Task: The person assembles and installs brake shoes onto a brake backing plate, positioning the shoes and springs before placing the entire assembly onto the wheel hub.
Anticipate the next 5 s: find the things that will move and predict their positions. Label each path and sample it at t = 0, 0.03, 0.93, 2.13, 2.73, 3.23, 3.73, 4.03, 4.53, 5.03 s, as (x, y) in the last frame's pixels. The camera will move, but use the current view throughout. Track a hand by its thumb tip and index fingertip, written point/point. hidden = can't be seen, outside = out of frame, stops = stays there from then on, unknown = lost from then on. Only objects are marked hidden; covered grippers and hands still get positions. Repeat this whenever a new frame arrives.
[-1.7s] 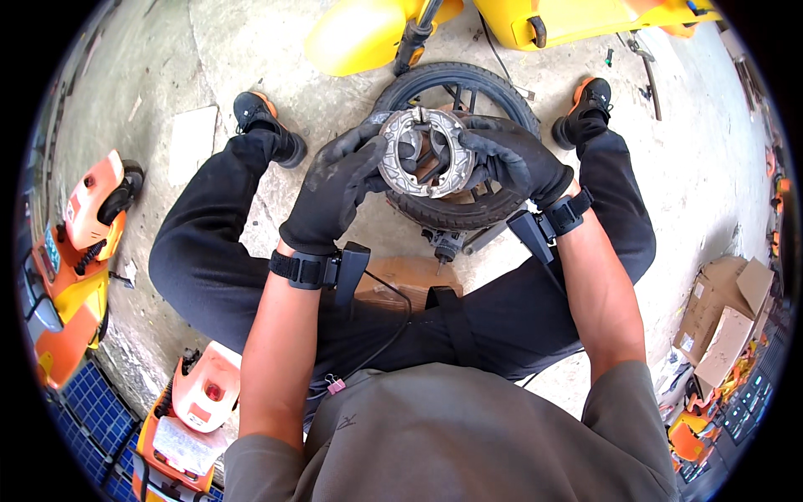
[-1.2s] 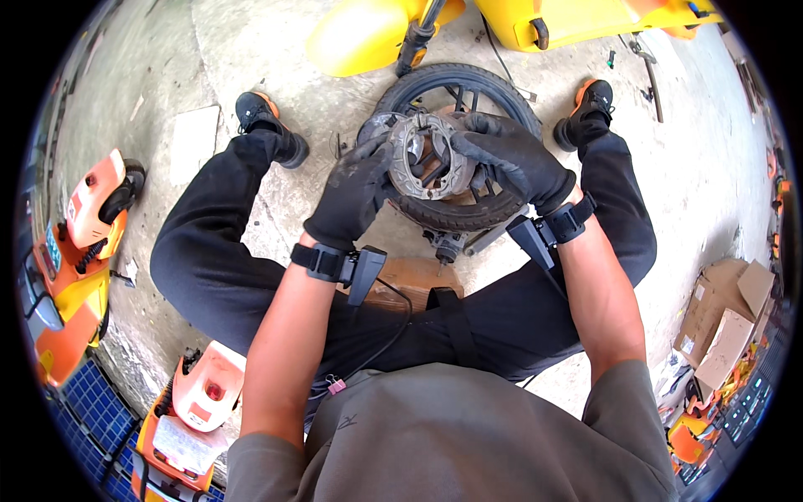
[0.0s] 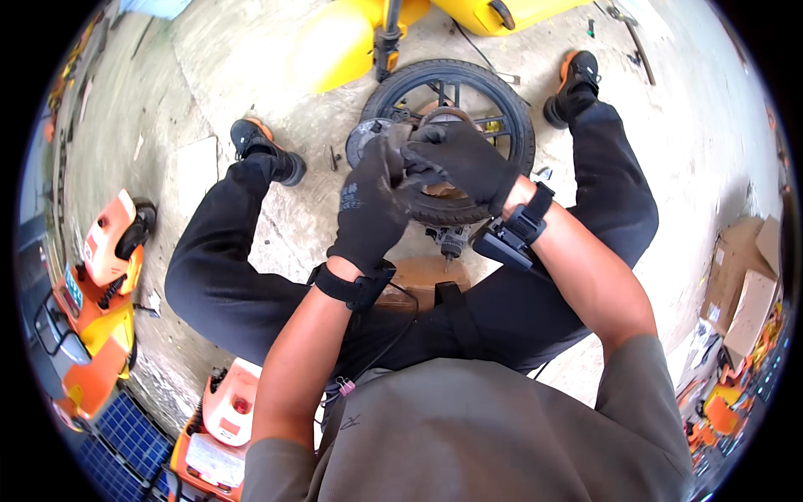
pair of spring-linked metal brake shoes: (412, 161) (409, 160) (388, 156) (392, 159) (391, 160) (394, 162) (394, 162) (393, 163) (393, 162) (402, 160)
left hand: (415, 176)/(402, 153) (412, 175)/(398, 154) (369, 176)/(368, 150) (390, 190)/(383, 151) (388, 197)/(379, 144) (392, 195)/(374, 138) (392, 198)/(377, 141) (394, 201)/(384, 146) (384, 194)/(382, 160) (368, 180)/(379, 157)
right hand: (412, 147)/(412, 157) (410, 147)/(409, 156) (413, 174)/(395, 155) (423, 153)/(410, 158) (423, 151)/(406, 163) (426, 194)/(407, 155) (422, 154)/(405, 161) (422, 155)/(404, 164) (418, 165)/(406, 158) (427, 146)/(418, 154)

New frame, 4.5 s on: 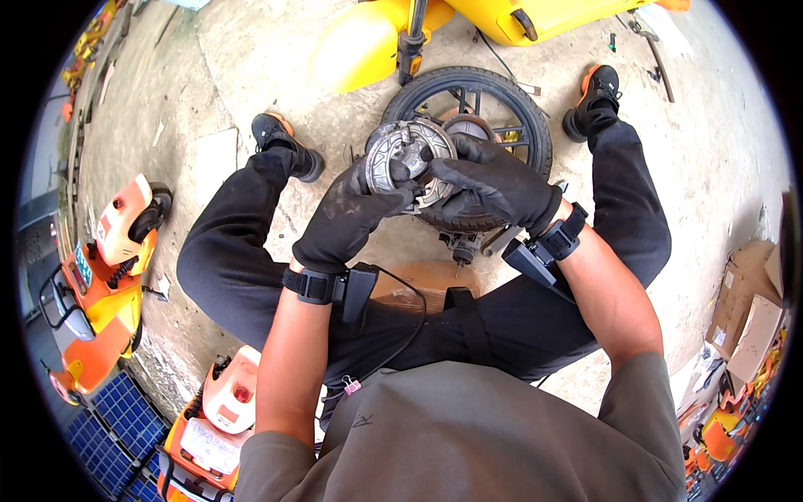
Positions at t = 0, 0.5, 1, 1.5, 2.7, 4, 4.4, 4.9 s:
pair of spring-linked metal brake shoes: (412, 164) (421, 164) (420, 163) (414, 176) (399, 144) (404, 149) (404, 146) (412, 152)
left hand: (402, 196)/(402, 162) (387, 181)/(399, 160) (403, 177)/(408, 176) (406, 187)/(401, 189) (394, 136)/(387, 147) (396, 148)/(395, 151) (396, 146)/(396, 149) (406, 144)/(403, 152)
right hand: (436, 169)/(425, 161) (446, 151)/(437, 159) (437, 168)/(436, 173) (425, 182)/(433, 188) (413, 142)/(410, 144) (410, 146)/(414, 153) (408, 139)/(410, 147) (418, 142)/(422, 150)

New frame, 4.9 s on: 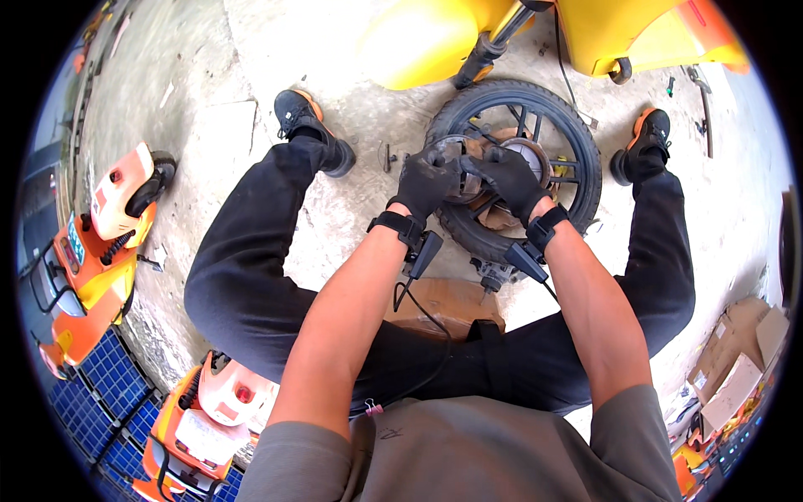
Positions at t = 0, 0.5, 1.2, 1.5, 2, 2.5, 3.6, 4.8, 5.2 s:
left hand: (457, 160)/(451, 167) (452, 159)/(447, 170) (455, 157)/(451, 171) (458, 155)/(450, 172) (463, 154)/(453, 170) (463, 161)/(456, 156) (458, 152)/(456, 132) stops
right hand: (471, 160)/(471, 167) (467, 167)/(469, 171) (472, 163)/(473, 169) (471, 160)/(471, 165) (479, 156)/(474, 163) (477, 162)/(474, 163) (475, 156)/(471, 138) (473, 155)/(472, 133) (466, 160)/(471, 129)

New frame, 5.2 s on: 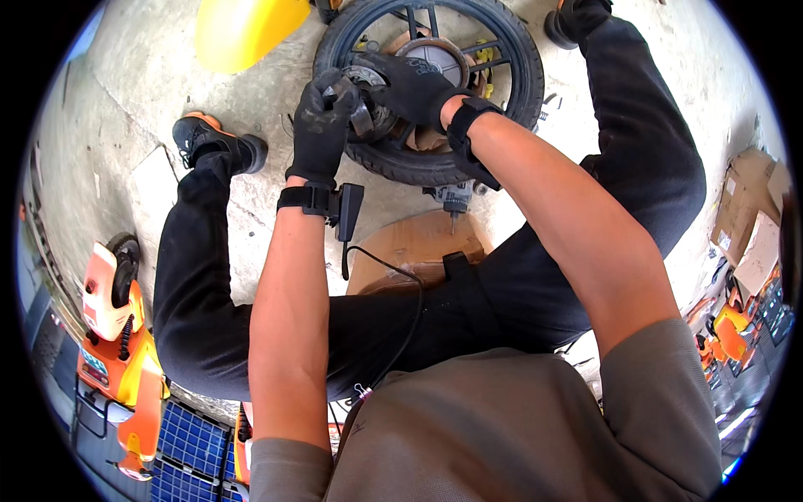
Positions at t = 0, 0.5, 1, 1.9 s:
left hand: (352, 92)/(338, 76) (348, 97)/(338, 76) (345, 99)/(335, 78) (333, 96)/(330, 77)
right hand: (363, 93)/(357, 57) (379, 100)/(376, 64) (383, 95)/(383, 62) (362, 86)/(377, 54)

